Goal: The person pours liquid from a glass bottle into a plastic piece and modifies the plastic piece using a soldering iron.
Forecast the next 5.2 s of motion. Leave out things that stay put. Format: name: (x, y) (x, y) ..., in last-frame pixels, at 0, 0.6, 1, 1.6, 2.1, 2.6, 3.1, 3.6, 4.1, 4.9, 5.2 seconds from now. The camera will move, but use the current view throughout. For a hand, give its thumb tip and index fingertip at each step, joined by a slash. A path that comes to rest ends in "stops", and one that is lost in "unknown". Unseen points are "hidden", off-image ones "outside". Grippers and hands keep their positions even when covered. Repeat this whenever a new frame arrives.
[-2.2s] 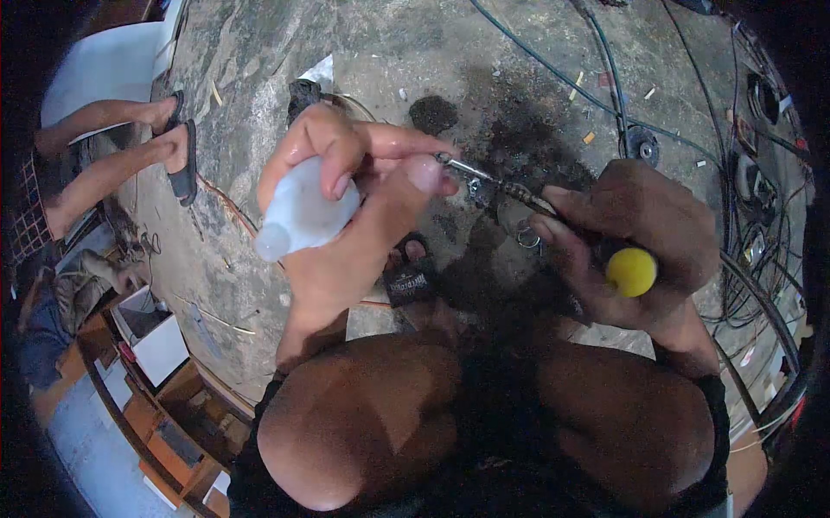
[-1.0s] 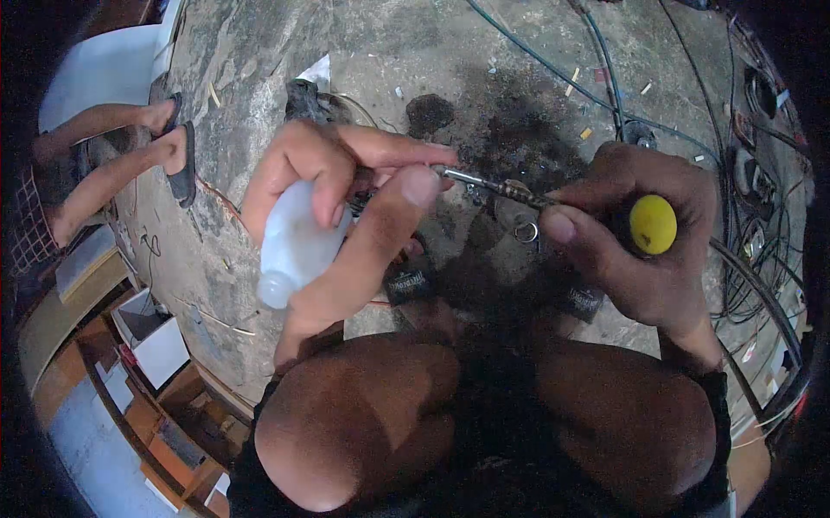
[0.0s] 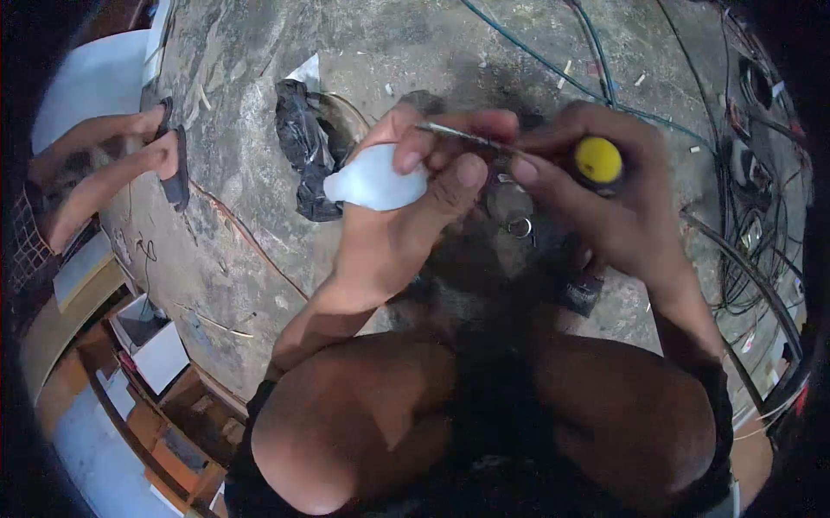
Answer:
white plastic piece: (376, 179) (363, 154) (424, 174) (457, 182) (454, 183) (455, 178) stops
clear glass bottle: (510, 207) (510, 207) (497, 210) (556, 139) (558, 117) (565, 108) (564, 96) stops
yellow and black handled tool: (598, 163) (577, 209) (527, 208) (606, 163) (611, 147) (624, 141) (622, 137) (623, 133) (627, 135) stops
thin metal soldering rod: (475, 140) (426, 146) hidden hidden hidden hidden hidden hidden hidden hidden hidden
left hand: (474, 155)/(422, 156) (428, 134)/(404, 147) (477, 171)/(445, 176) (494, 186)/(462, 191) (492, 189)/(466, 190) (491, 185)/(463, 186) (489, 182)/(465, 178) stops
right hand: (520, 176)/(533, 160) (548, 232)/(549, 182) (508, 229)/(509, 172) (571, 156)/(587, 99) (586, 127)/(584, 71) (601, 113)/(589, 60) (604, 100)/(586, 59) (593, 73)/(583, 50) stops

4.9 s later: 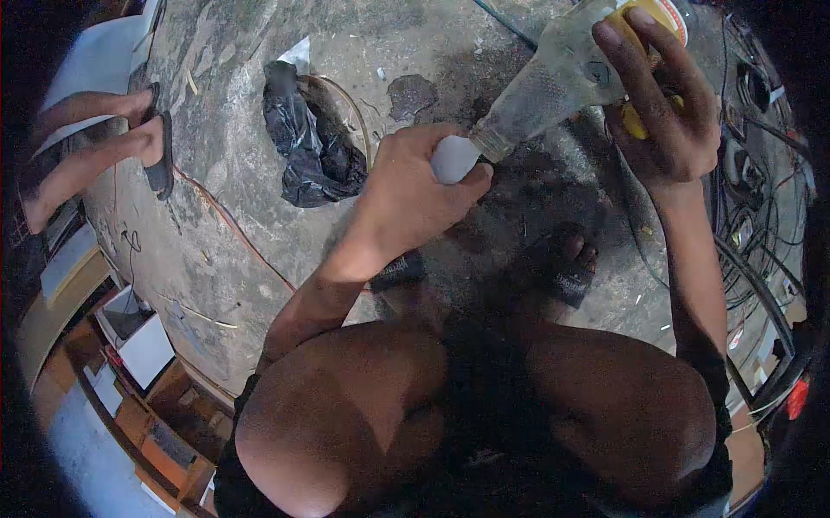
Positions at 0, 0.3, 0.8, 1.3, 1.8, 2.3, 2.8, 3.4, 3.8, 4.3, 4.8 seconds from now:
white plastic piece: (454, 159) (455, 160) (456, 161) (457, 160) (465, 158) (471, 156) (472, 153) (460, 153) (443, 165) (437, 182) (435, 186)
clear glass bottle: (573, 73) (574, 73) (576, 67) (580, 70) (587, 66) (597, 67) (604, 67) (575, 73) (538, 72) (538, 89) (537, 89)
yellow and black handled tool: (635, 120) (637, 121) (639, 119) (644, 122) (650, 123) (660, 125) (664, 127) (638, 120) (569, 107) (563, 116) (564, 128)
left hand: (488, 169)/(469, 155) (488, 171)/(466, 157) (488, 174)/(467, 157) (506, 190)/(462, 162) (509, 189)/(475, 146) (516, 193)/(486, 146) (522, 193)/(491, 139) (515, 183)/(465, 167) (498, 181)/(454, 173) (501, 206)/(459, 185) (493, 209)/(453, 192)
right hand: (597, 67)/(597, 34) (601, 65)/(598, 38) (631, 81)/(601, 34) (637, 84)/(615, 32) (642, 78)/(620, 27) (650, 92)/(636, 29) (653, 84)/(640, 23) (604, 101)/(607, 27) (525, 104)/(551, 54) (522, 117)/(546, 82) (525, 126)/(555, 96)

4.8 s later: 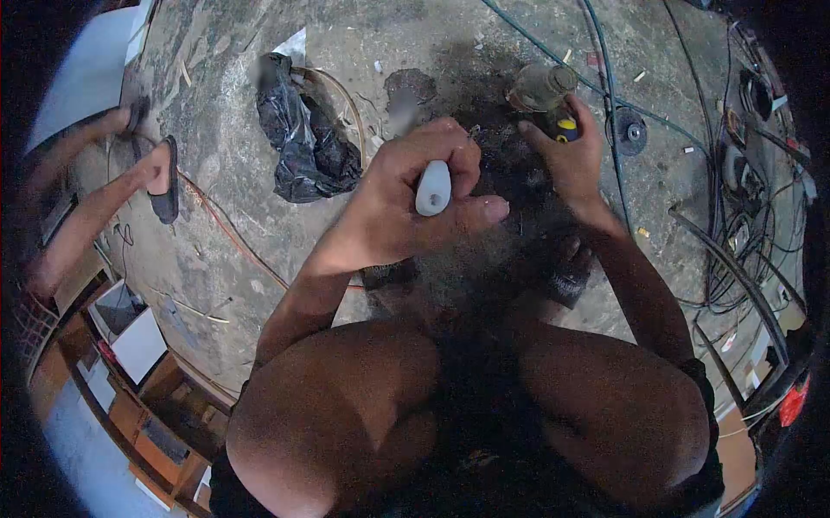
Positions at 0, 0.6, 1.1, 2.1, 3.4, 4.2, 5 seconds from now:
white plastic piece: (433, 188) (415, 176) (429, 153) (441, 138) (457, 154) (485, 228) (472, 204)
yellow and black handled tool: (565, 128) (493, 211) (491, 230) (639, 211) (546, 192) (528, 240) (529, 247)
thin metal soldering rod: hidden hidden hidden (518, 142) (486, 155) (502, 231) (493, 211)
left hand: (492, 213)/(452, 194) (490, 177)/(456, 176) (493, 143)/(468, 145) (464, 142)/(447, 130) (478, 168)/(455, 140) (491, 238)/(487, 219) (494, 212)/(469, 199)
right hand: (526, 125)/(557, 95) (451, 213)/(444, 213) (455, 178)/(450, 185) (602, 163)/(593, 137) (515, 191)/(503, 158) (521, 240)/(520, 231) (522, 238)/(519, 220)

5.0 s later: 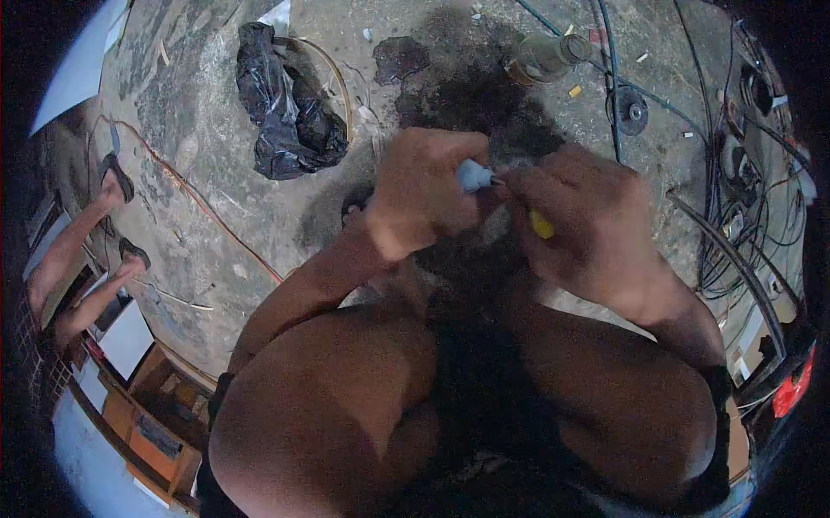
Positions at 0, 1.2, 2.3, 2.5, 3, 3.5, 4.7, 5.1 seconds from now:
white plastic piece: (473, 176) (436, 180) (334, 138) (403, 140) (424, 151) (424, 139) (398, 143) (415, 151)
yellow and black handled tool: (541, 224) (626, 253) (613, 196) (619, 206) (684, 251) (711, 206) (684, 168) (690, 170)
thin metal soldering rod: (501, 183) (520, 209) (537, 181) (519, 192) (546, 194) (602, 184) (602, 239) (627, 237)
left hand: (497, 185)/(470, 170) (465, 185)/(443, 173) (366, 123)/(345, 130) (435, 120)/(401, 133) (476, 149)/(443, 137) (472, 106)/(430, 125) (466, 115)/(409, 142) (474, 127)/(420, 142)
right hand: (533, 213)/(531, 193) (569, 227)/(572, 216) (568, 194)/(576, 188) (559, 205)/(570, 198) (606, 210)/(620, 202) (619, 235)/(652, 170) (634, 322)/(666, 247) (650, 322)/(688, 256)

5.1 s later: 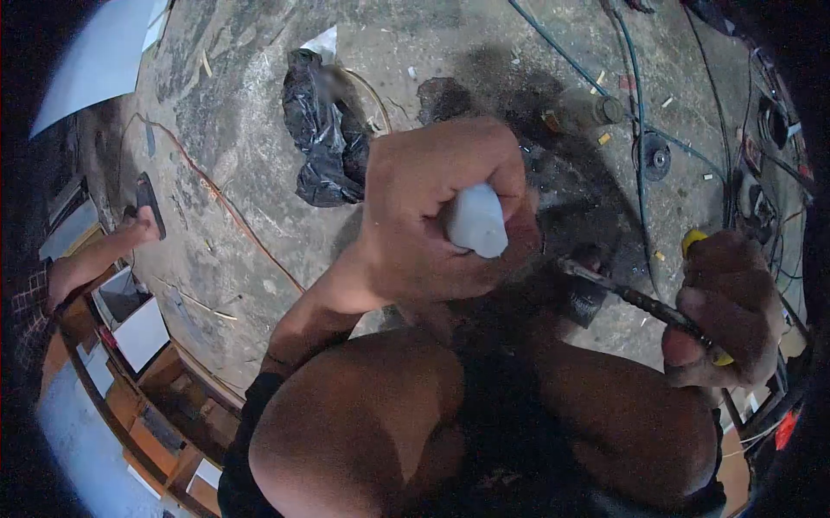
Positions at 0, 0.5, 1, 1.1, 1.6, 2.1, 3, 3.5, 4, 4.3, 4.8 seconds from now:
white plastic piece: (476, 220) (496, 249) (509, 272) (515, 258) (525, 228) (486, 190) (471, 195) (466, 245) (443, 221) (432, 203) (448, 220)
yellow and black handled tool: (695, 245) (701, 241) (727, 243) (746, 248) (608, 336) (595, 330) (638, 329) (653, 307) (672, 296) (675, 292) (680, 292)
thin metal soldering rod: (638, 299) (698, 297) (627, 345) (620, 330) (575, 258) (545, 217) (601, 207) (596, 233) (596, 244) (596, 234) (603, 234)
left hand: (524, 200)/(482, 215) (571, 244)/(499, 258) (572, 251)/(513, 262) (570, 241)/(516, 251) (533, 224)/(520, 202) (497, 200)/(487, 179) (498, 183)/(477, 186) (550, 239)/(550, 187) (527, 216)/(527, 198) (520, 179)/(525, 172) (524, 210)/(528, 184)
right hand: (651, 367)/(685, 316) (725, 354)/(729, 299) (662, 423)/(705, 350) (640, 397)/(683, 337) (574, 231)/(567, 285) (580, 210)/(573, 272) (660, 212)/(639, 279) (640, 253)/(632, 284) (630, 262)/(632, 275) (623, 265)/(633, 266) (637, 257)/(644, 259)

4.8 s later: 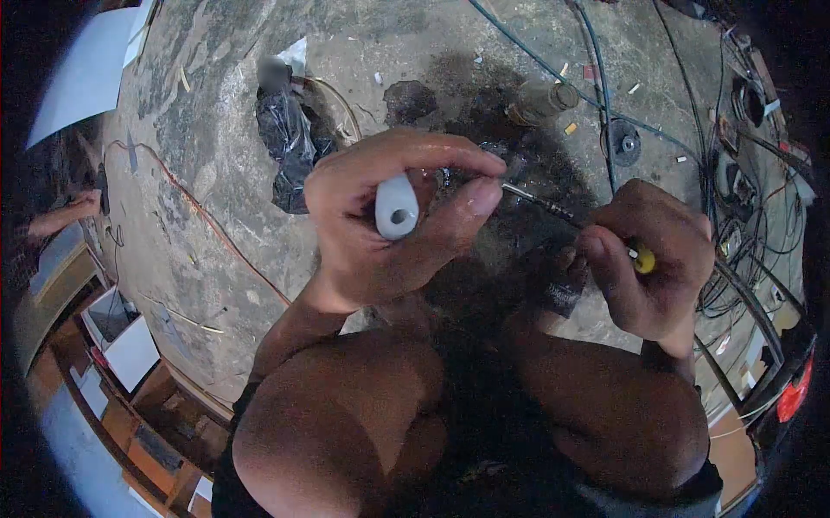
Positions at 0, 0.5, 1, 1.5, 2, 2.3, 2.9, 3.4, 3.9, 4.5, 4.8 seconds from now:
white plastic piece: (397, 207) (399, 198) (423, 212) (469, 214) (452, 182) (424, 174) (443, 193) (450, 185) (429, 186) (462, 213) (422, 185)
yellow and black handled tool: (642, 260) (655, 271) (615, 274) (581, 276) (553, 278) (575, 255) (616, 252) (536, 290) hidden hidden hidden
thin metal soldering rod: (552, 208) (563, 212) (531, 261) (511, 218) (497, 189) (552, 133) (518, 214) (495, 194) (494, 208) hidden hidden
left hand: (470, 191)/(472, 167) (463, 165)/(462, 158) (494, 187)/(476, 177) (499, 227)/(482, 193) (468, 188)/(462, 174) (453, 180)/(434, 180) (483, 182)/(451, 188) (451, 181)/(442, 171) (463, 168)/(437, 183) (457, 208)/(457, 192) (417, 196)/(420, 182)
right hand: (592, 229)/(601, 231) (607, 241)/(608, 235) (567, 284)/(574, 257) (512, 240)/(515, 222) (525, 177)/(525, 223) (580, 149)/(568, 203) (550, 223)/(571, 244) (525, 181)/(520, 232) (531, 219)/(556, 239) (495, 234)/(507, 223) (538, 221)/(554, 217)

